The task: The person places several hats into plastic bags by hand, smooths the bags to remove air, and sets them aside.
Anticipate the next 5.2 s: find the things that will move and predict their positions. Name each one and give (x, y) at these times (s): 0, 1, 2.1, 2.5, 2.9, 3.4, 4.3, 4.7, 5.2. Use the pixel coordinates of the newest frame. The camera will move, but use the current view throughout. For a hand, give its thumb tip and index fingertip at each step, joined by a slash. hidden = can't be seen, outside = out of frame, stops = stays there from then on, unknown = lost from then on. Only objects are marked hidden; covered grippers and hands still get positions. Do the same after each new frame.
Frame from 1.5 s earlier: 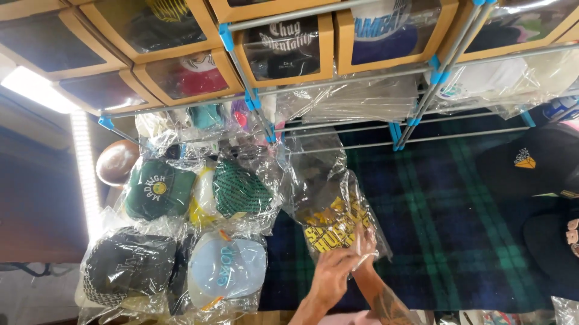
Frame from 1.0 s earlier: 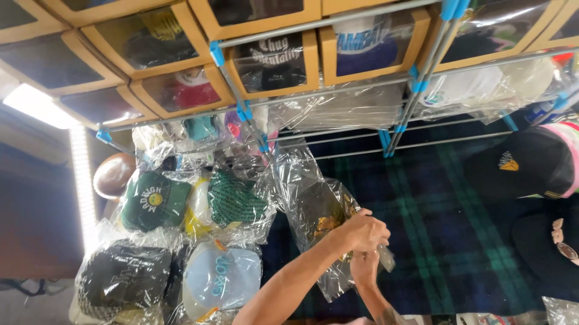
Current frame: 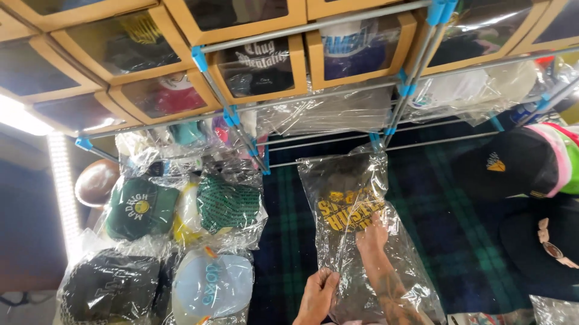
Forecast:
black cap with yellow lettering: (348, 199) (337, 213) (337, 213) (337, 213) (346, 238) (330, 221) (331, 231) (330, 231) (331, 226)
clear plastic bag: (360, 239) (343, 245) (347, 246) (347, 246) (346, 243) (330, 214) (332, 224) stops
left hand: (337, 271)/(331, 287) (313, 308)/(308, 292) (315, 246)/(312, 243) (306, 248)/(294, 225) (295, 224)/(293, 209) (296, 254)/(299, 248) (318, 244)/(306, 224) (318, 244)/(305, 224) (325, 230)/(306, 211)
right hand: (374, 213)/(370, 220) (368, 309)/(377, 284) (386, 243)/(392, 245) (386, 240)/(390, 237) (391, 210)/(390, 206) (385, 245)/(383, 246) (341, 243)/(363, 223) (340, 244)/(362, 224) (338, 231)/(362, 211)

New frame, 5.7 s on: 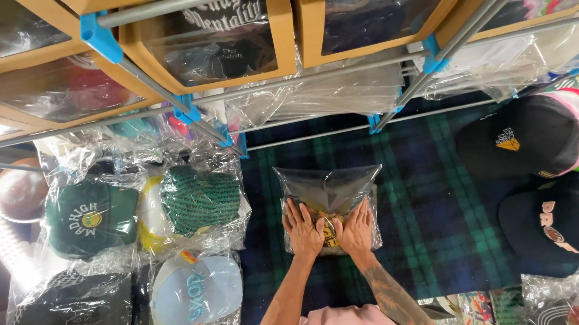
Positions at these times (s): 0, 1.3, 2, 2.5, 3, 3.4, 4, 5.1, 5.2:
black cap with yellow lettering: (328, 213) (328, 189) (344, 243) (323, 240) (110, 244) (103, 243) (109, 226) stops
clear plastic bag: (329, 208) (332, 197) (343, 237) (323, 233) (114, 244) (104, 242) (109, 223) stops
left hand: (324, 217)/(301, 200) (275, 219)/(267, 195) (275, 258)/(284, 236) (286, 246)/(269, 229) (118, 277)/(82, 283) (134, 261)/(104, 270) (144, 260)/(119, 264) (360, 89)/(360, 74) (362, 79)/(359, 72)
right hand: (331, 218)/(361, 197) (406, 198)/(399, 177) (415, 224)/(399, 224) (374, 223)/(375, 207) (160, 194)/(146, 175) (120, 223)/(123, 201) (170, 217)/(169, 198) (378, 110)/(373, 110) (377, 115)/(370, 116)

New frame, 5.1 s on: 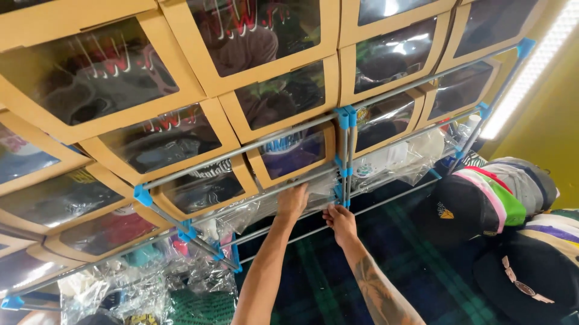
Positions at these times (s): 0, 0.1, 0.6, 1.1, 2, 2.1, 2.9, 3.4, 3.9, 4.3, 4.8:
clear plastic bag: (312, 194) (312, 195) (322, 243) outside (351, 321) outside outside (337, 318) outside outside (333, 316)
left hand: (311, 194)/(308, 184) (309, 187)/(307, 183) (301, 197)/(305, 185) (313, 298)/(292, 279) outside/(332, 308) (347, 324)/(336, 308) (328, 316)/(331, 291) (343, 298)/(336, 282) (329, 284)/(327, 281) (304, 284)/(309, 285) (236, 308)/(240, 307)
right hand: (330, 206)/(327, 207) (330, 210)/(326, 212) (353, 285)/(346, 285) outside (340, 303)/(339, 314) (339, 305)/(340, 322) (342, 283)/(347, 279) (347, 288)/(332, 285) (346, 290)/(339, 296) (347, 291)/(341, 296) (393, 258)/(389, 259)

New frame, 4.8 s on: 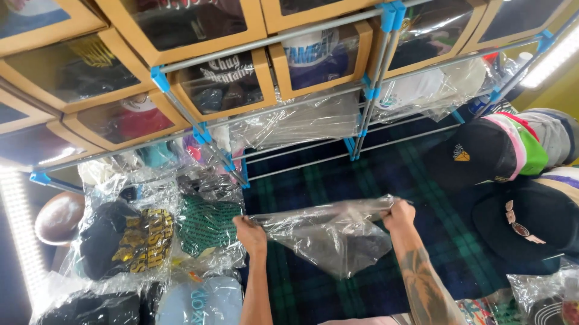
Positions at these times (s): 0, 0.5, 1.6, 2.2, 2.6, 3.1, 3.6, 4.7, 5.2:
clear plastic bag: (330, 235) (310, 227) (321, 233) (317, 247) (314, 261) (306, 290) stops
black cap with pink lettering: (522, 221) (522, 221) (522, 221) (522, 221) (521, 221) (469, 205) (303, 204) (293, 217) (350, 216)
left hand: (240, 220)/(244, 220) (306, 259)/(314, 260) (348, 278)/(346, 267) (473, 210)/(461, 204) (473, 212)/(454, 207) (417, 223)/(407, 202) (290, 234)/(289, 228) (340, 256)/(322, 232) (351, 267)/(342, 247)
right hand: (395, 196)/(392, 196) (366, 172)/(362, 173) (336, 226)/(340, 212) (495, 244)/(513, 255) (496, 248)/(508, 260) (480, 239)/(480, 235) (365, 209)/(351, 199) (319, 252)/(317, 238) (384, 237)/(386, 247)

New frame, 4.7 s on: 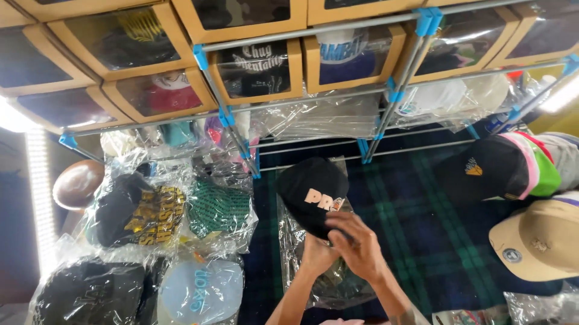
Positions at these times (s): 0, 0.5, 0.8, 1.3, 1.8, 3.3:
clear plastic bag: (321, 248) (321, 248) (339, 232) (341, 234) (335, 219) (335, 212)
black cap with pink lettering: (315, 195) (368, 203) (439, 246) outside (390, 296) (374, 267)
left hand: (352, 242)/(336, 218) (360, 257)/(353, 237) (337, 299)/(338, 275) (348, 290)/(338, 281) (341, 267)/(337, 269) (333, 232)/(338, 230)
right hand: (334, 234)/(332, 221) (396, 230)/(397, 240) (462, 278)/(465, 278) (427, 315)/(429, 306) (417, 289)/(418, 285) (394, 252)/(393, 246)

